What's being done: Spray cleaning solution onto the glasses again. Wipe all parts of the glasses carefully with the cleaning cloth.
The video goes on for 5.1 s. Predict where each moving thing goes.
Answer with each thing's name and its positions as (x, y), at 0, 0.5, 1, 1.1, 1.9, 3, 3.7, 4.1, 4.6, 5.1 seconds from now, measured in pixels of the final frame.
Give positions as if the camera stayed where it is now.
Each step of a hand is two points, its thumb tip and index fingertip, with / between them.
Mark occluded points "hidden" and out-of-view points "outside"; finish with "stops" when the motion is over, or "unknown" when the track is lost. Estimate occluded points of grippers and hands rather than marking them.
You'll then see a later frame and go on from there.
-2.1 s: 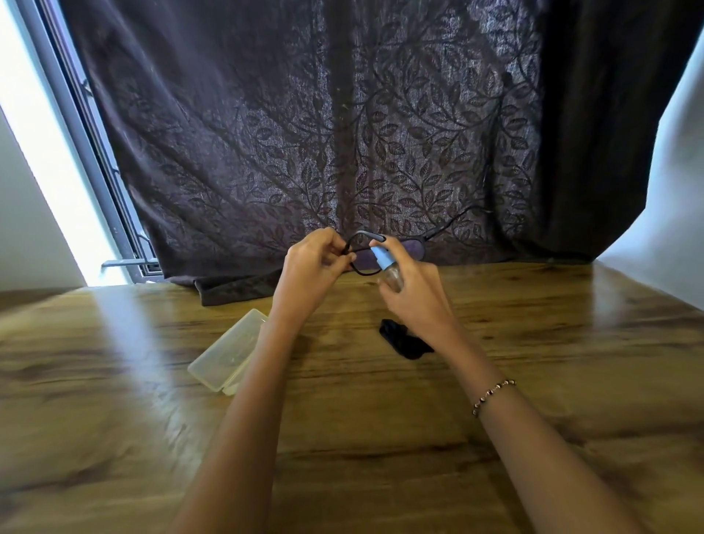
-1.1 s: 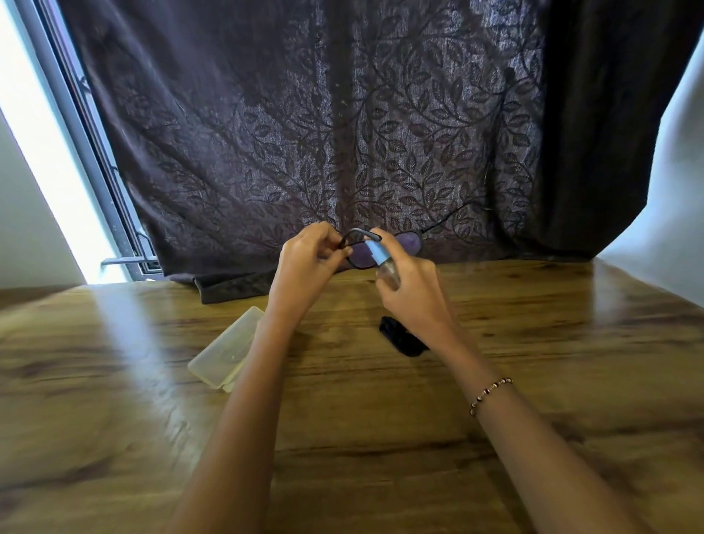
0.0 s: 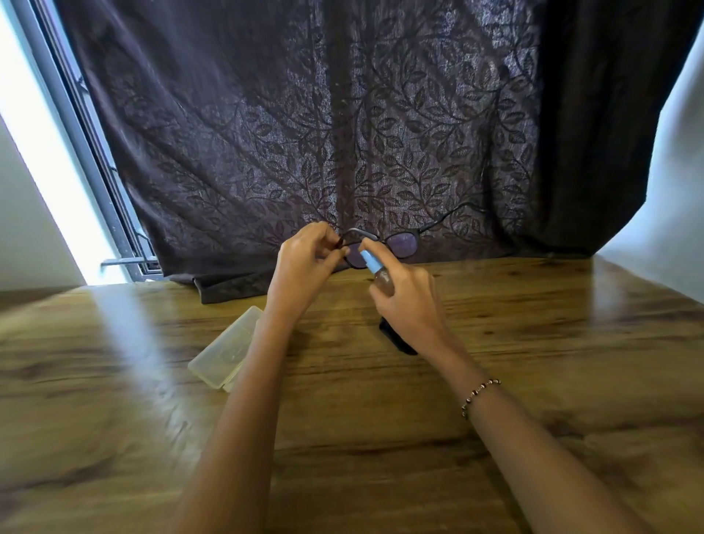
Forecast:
black-framed eyeglasses: (382, 241) (382, 242) (382, 242) (381, 242) (375, 246) (378, 248) (368, 252) stops
small clear spray bottle with blue top: (382, 277) (384, 276) (383, 276) (385, 276) (422, 260) (429, 265) (450, 273) (469, 289) stops
left hand: (345, 249)/(334, 247) (346, 249)/(334, 247) (346, 250)/(334, 247) (345, 250)/(334, 247) (340, 250)/(330, 248) (343, 252)/(332, 251) (335, 256)/(326, 253) stops
right hand: (375, 282)/(363, 235) (374, 278)/(362, 233) (373, 279)/(363, 233) (376, 277)/(368, 231) (413, 268)/(410, 219) (422, 269)/(425, 225) (443, 259)/(450, 255) (462, 280)/(477, 268) (456, 255)/(478, 255) (390, 321)/(393, 321)

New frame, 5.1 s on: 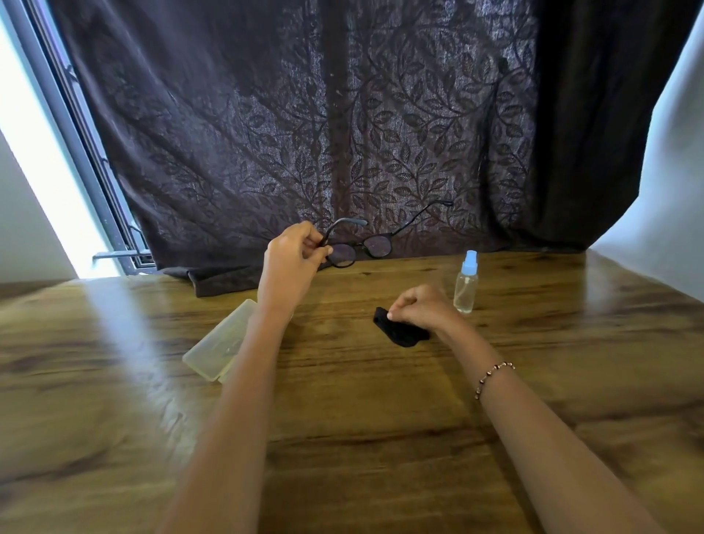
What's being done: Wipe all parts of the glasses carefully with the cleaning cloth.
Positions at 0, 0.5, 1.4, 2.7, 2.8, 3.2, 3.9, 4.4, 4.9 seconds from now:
black-framed eyeglasses: (360, 246) (365, 255) (369, 272) (372, 263) (371, 266) (368, 266) (367, 266) (357, 276) (345, 272)
black cleaning cloth: (401, 329) (393, 305) (366, 292) (366, 269) (361, 270) (356, 271) (362, 271) (350, 277) (377, 294)
left hand: (328, 248)/(318, 245) (335, 260)/(325, 258) (337, 274)/(330, 272) (324, 261)/(328, 260) (324, 262)/(327, 260) (325, 259)/(323, 258) (323, 260)/(327, 257) (314, 260)/(316, 256) (297, 262)/(301, 260)
right hand: (386, 314)/(389, 314) (394, 279)/(392, 273) (352, 288)/(347, 270) (353, 286)/(353, 265) (353, 288)/(342, 265) (356, 294)/(338, 263) (360, 292)/(347, 261) (353, 296)/(329, 272) (385, 264)/(379, 251)

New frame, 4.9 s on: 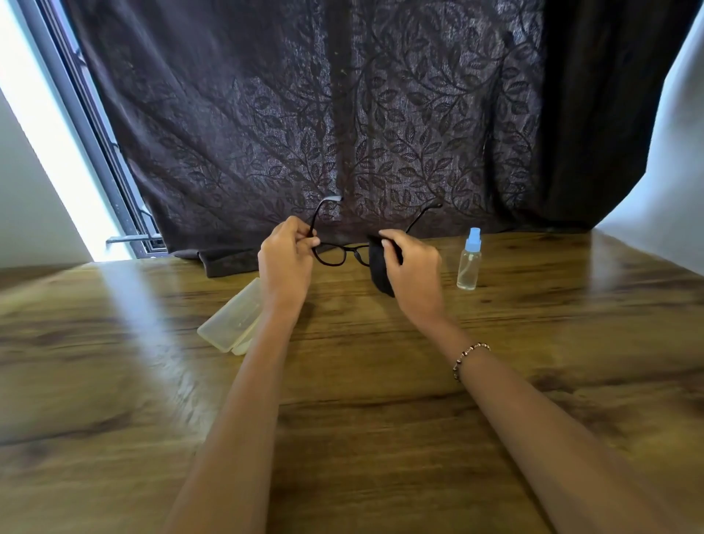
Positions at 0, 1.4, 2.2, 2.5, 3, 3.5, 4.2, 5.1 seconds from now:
black-framed eyeglasses: (351, 249) (356, 239) (361, 234) (360, 235) (368, 235) (341, 265) stops
black cleaning cloth: (382, 265) (373, 247) (393, 243) (384, 243) (392, 241) (365, 256) (355, 256) (367, 257)
left hand: (305, 239)/(309, 236) (310, 226)/(314, 225) (314, 222)/(320, 218) (313, 221)/(315, 218) (317, 240)/(319, 222) (336, 259)/(335, 282) (338, 260)/(341, 263) (336, 258)/(342, 262)
right hand: (390, 239)/(384, 228) (381, 261)/(375, 237) (387, 252)/(392, 240) (388, 259)/(378, 233) (391, 254)/(386, 233) (372, 275)/(359, 255) (371, 274)/(355, 246) (371, 271)/(363, 255)

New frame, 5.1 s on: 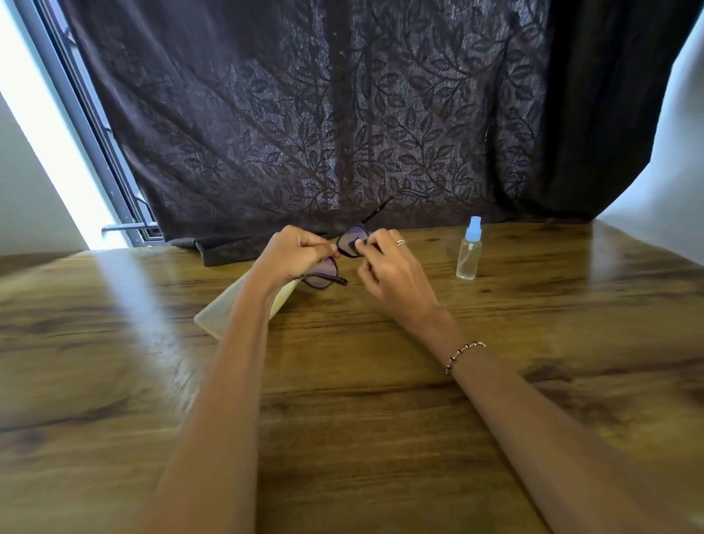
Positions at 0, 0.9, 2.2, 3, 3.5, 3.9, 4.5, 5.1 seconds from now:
black-framed eyeglasses: (336, 250) (342, 253) (319, 258) (319, 238) (336, 241) (339, 237) (342, 232) (329, 241)
black cleaning cloth: (365, 246) (368, 239) (352, 274) (348, 252) (357, 224) (363, 227) (381, 225) (400, 228)
left hand: (334, 246)/(341, 250) (341, 250)/(345, 252) (317, 232)/(317, 241) (307, 215)/(304, 232) (356, 228)/(343, 213) (346, 223)/(342, 218) (352, 219)/(343, 211) (339, 209)/(332, 200)
right hand: (369, 260)/(362, 243) (379, 250)/(365, 229) (331, 261)/(325, 256) (346, 251)/(337, 243) (367, 223)/(357, 209) (382, 232)/(364, 215) (394, 227)/(381, 212) (405, 213)/(399, 199)

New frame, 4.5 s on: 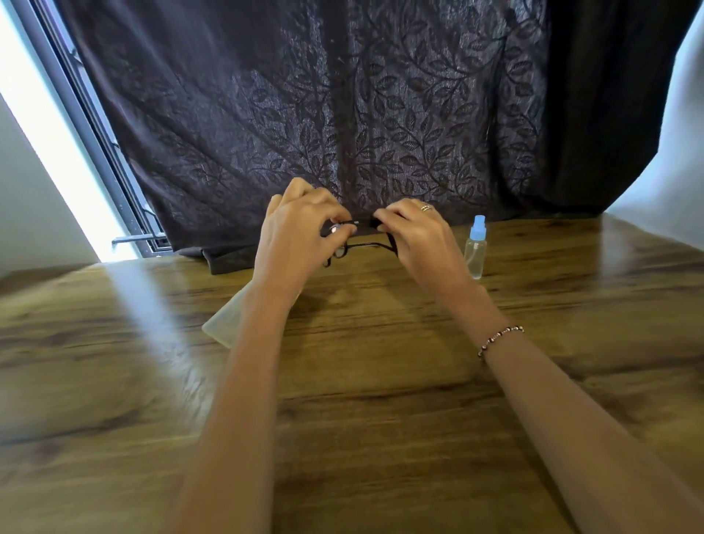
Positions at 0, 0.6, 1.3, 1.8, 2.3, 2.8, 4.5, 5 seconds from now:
black-framed eyeglasses: (345, 237) (333, 246) (319, 238) (327, 240) (346, 226) (340, 228) (324, 261) (321, 248)
black cleaning cloth: (384, 228) (402, 231) (384, 263) (388, 258) (384, 249) (371, 245) (343, 263) (352, 252)
left hand: (354, 223)/(346, 216) (341, 214)/(334, 205) (280, 197)/(276, 193) (281, 205)/(279, 206) (347, 212)/(347, 198) (330, 222)/(340, 212) (336, 254)/(335, 261) unknown
right hand: (397, 229)/(383, 215) (407, 214)/(401, 201) (378, 244)/(380, 230) (377, 232)/(376, 225) (373, 216)/(379, 201) (373, 222)/(366, 212) (348, 251)/(332, 241) unknown

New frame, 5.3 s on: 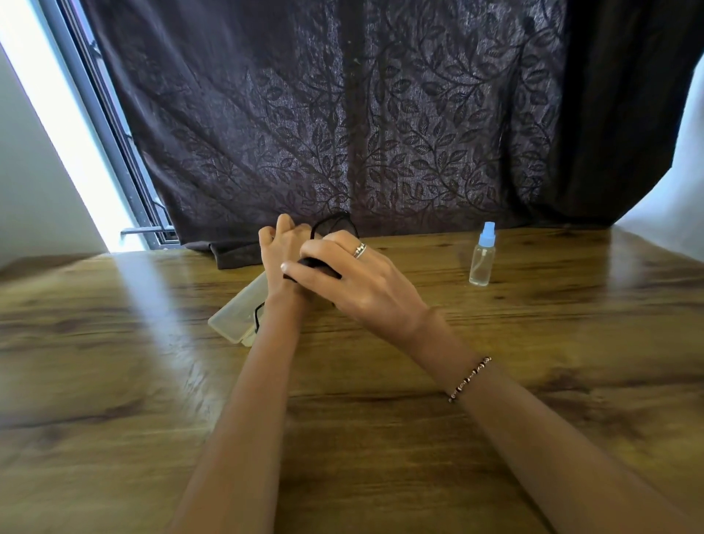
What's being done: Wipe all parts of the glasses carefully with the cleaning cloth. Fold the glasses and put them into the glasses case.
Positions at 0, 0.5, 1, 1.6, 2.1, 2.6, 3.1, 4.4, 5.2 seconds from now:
black-framed eyeglasses: (327, 239) (324, 226) (331, 217) (346, 204) (352, 216) (361, 245) (372, 271) (370, 276) (364, 307)
black cleaning cloth: (369, 245) (379, 233) (414, 287) (427, 302) stops

